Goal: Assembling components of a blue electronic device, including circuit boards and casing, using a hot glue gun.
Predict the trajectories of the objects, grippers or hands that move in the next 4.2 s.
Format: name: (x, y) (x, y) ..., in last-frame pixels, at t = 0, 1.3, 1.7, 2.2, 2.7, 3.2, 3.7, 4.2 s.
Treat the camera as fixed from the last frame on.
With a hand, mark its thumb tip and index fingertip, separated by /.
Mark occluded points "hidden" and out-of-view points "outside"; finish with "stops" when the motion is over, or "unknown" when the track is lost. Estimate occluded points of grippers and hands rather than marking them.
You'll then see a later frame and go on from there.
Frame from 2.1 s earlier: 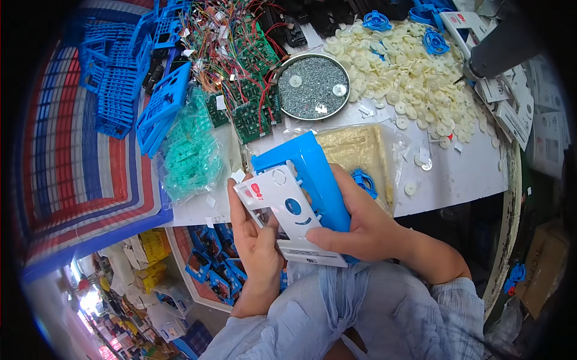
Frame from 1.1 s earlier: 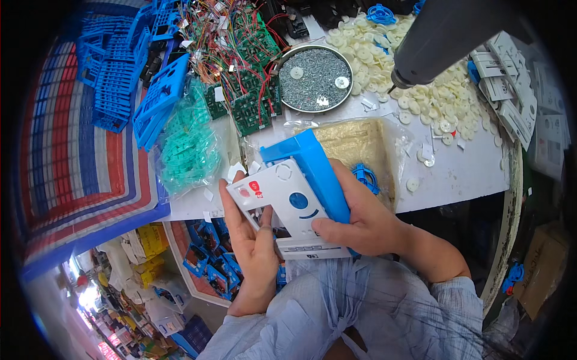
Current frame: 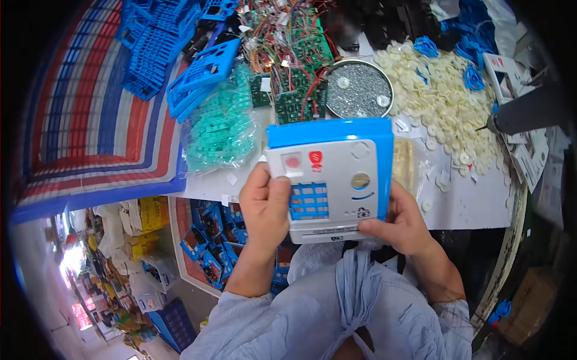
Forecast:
blue plastic casing: (332, 175) (366, 139) (367, 132) (362, 152) (371, 189) (369, 185) stops
white printed faceplate: (326, 191) (357, 150) (354, 145) (358, 149) (368, 186) (366, 183) (369, 157) (369, 158)
left hand: (283, 174)/(289, 163) (262, 143)/(312, 155) (283, 153)/(310, 156) (327, 173)/(330, 142) (342, 204)/(320, 160) (342, 198)/(338, 161) (356, 213)/(375, 191) (361, 214)/(377, 192)
right hand: (360, 226)/(357, 177) (380, 199)/(384, 149) (388, 195)/(389, 146) (411, 186)/(411, 135) (397, 211)/(414, 159) (391, 205)/(396, 171) (431, 145)/(431, 137) (378, 103)/(381, 95)

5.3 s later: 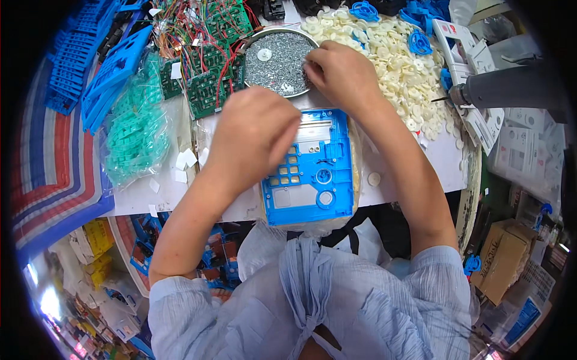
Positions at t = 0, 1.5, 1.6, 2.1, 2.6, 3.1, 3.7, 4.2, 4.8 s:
white printed faceplate: (311, 135) (304, 129) (304, 129) (299, 135) stops
small white plastic disc: hidden (349, 167) (350, 169) (322, 201) (318, 200) (314, 208) (329, 189) (323, 175) (325, 175)
left hand: (290, 129)/(294, 118) (293, 184)/(305, 168) (293, 185)/(304, 169) (318, 213)/(314, 213) (310, 211)/(307, 209) (310, 212)/(320, 208) (309, 206)/(308, 179) (297, 194)/(317, 179) (301, 199)/(322, 183)
right hand: (308, 66)/(311, 60) (355, 173)/(351, 160) (354, 176)/(350, 163) (329, 212)/(329, 204) (329, 210)/(330, 195) (324, 220)/(323, 215) (336, 194)/(345, 192) (330, 178)/(341, 177) (342, 168)/(352, 159)

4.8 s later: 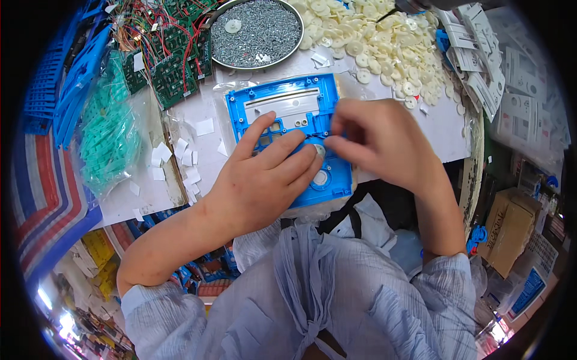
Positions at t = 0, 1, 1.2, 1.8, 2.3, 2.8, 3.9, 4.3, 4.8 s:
white printed faceplate: (285, 106) (283, 106) (283, 106) (283, 106) (284, 106) (284, 105) (284, 107) (270, 106) (270, 106)
dark gray electric screwdriver: (428, 4) (510, 54) (505, 52) (530, 198) (515, 170) (469, 166) (430, 227) (538, 107) hidden
left hand: (292, 181)/(315, 161) (275, 34)/(269, 28) (271, 19)/(260, 19) (328, 170)/(333, 164) (312, 196)/(315, 165) (305, 190)/(310, 166) (305, 185)/(313, 165) (218, 148)/(216, 122) (177, 92)/(165, 93)

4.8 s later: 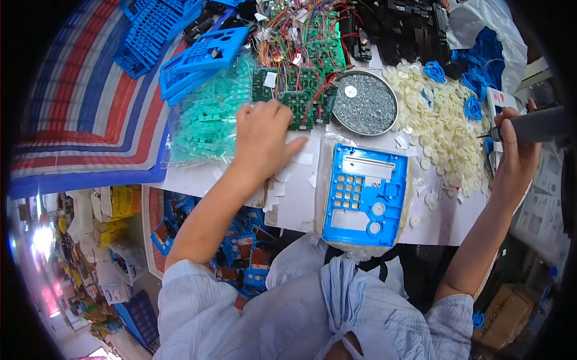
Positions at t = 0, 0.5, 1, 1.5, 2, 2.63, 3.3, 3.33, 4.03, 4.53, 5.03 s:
brown and green wired circuit board: (266, 87) (274, 32) (201, 45) (203, 82) (285, 144) (309, 154) (298, 166) (297, 167) (325, 203) (315, 235) (339, 272)
left hand: (291, 123)/(283, 119) (244, 60)/(243, 54) (176, 59)/(175, 59) (175, 77)/(182, 77) (254, 136)/(268, 128) (281, 159)/(311, 164) (273, 170)/(304, 160) (271, 171)/(303, 161) (299, 205)/(325, 185) (297, 235)/(322, 230) (321, 271)/(331, 261)
right hand: (508, 123)/(525, 106) (479, 184)/(512, 165) (414, 183)/(419, 171) (358, 192)/(352, 182) (308, 166)/(304, 146) (358, 135)/(329, 136) (374, 180)/(367, 180) (373, 181)/(368, 179) (360, 203)/(350, 194) (402, 275)/(391, 259) (353, 290)/(347, 270)

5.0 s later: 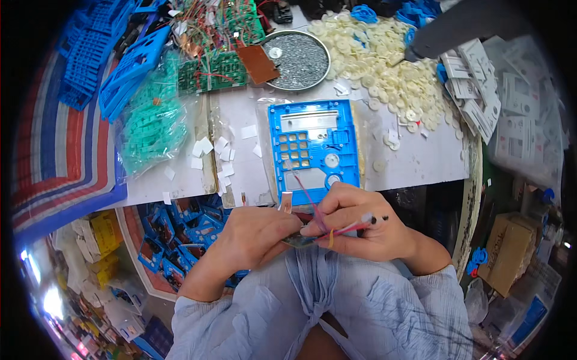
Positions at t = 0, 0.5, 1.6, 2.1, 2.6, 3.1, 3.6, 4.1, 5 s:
brown and green wired circuit board: (300, 236) (314, 157) (341, 215) (339, 216) (341, 223) (342, 221) (332, 189) (311, 157) (301, 152)
green rubber keypad: hidden hidden hidden hidden (285, 163) (294, 152) (298, 152) (284, 150) hidden
left hand: (290, 241)/(297, 228) (293, 224)/(303, 195) (171, 89)/(164, 77) (119, 96)/(118, 103) (269, 162)/(272, 152) (289, 159)/(289, 142) (299, 213)/(314, 154) (280, 194)/(283, 171) (272, 187)/(275, 180)
right hand: (325, 253)/(311, 232) (317, 150)/(318, 139) (356, 208)/(355, 195) (354, 209)/(351, 197) (360, 217)/(356, 205) (358, 218)/(357, 206) (346, 180)/(343, 168) (310, 144)/(307, 134) (296, 138)/(296, 126)

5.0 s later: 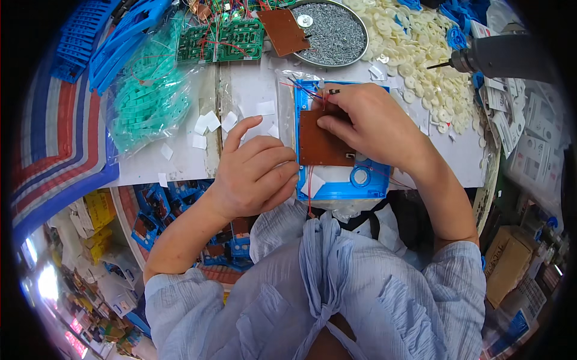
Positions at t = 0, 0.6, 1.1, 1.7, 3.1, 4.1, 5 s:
dark gray electric screwdriver: (509, 58) (509, 58) (509, 58) hidden (525, 207) (531, 212) (513, 162)
left hand: (289, 175)/(294, 168) (299, 181)/(315, 155) (303, 177)/(313, 154) (337, 44)/(331, 38) (335, 175)/(338, 173) (343, 178)/(343, 176) (322, 156)/(322, 153)
right hand: (323, 121)/(324, 108) (357, 159)/(344, 136) (358, 179)/(342, 154) (516, 57)/(488, 9) (478, 275)/(483, 188) (490, 278)/(495, 196) (434, 173)/(437, 123)

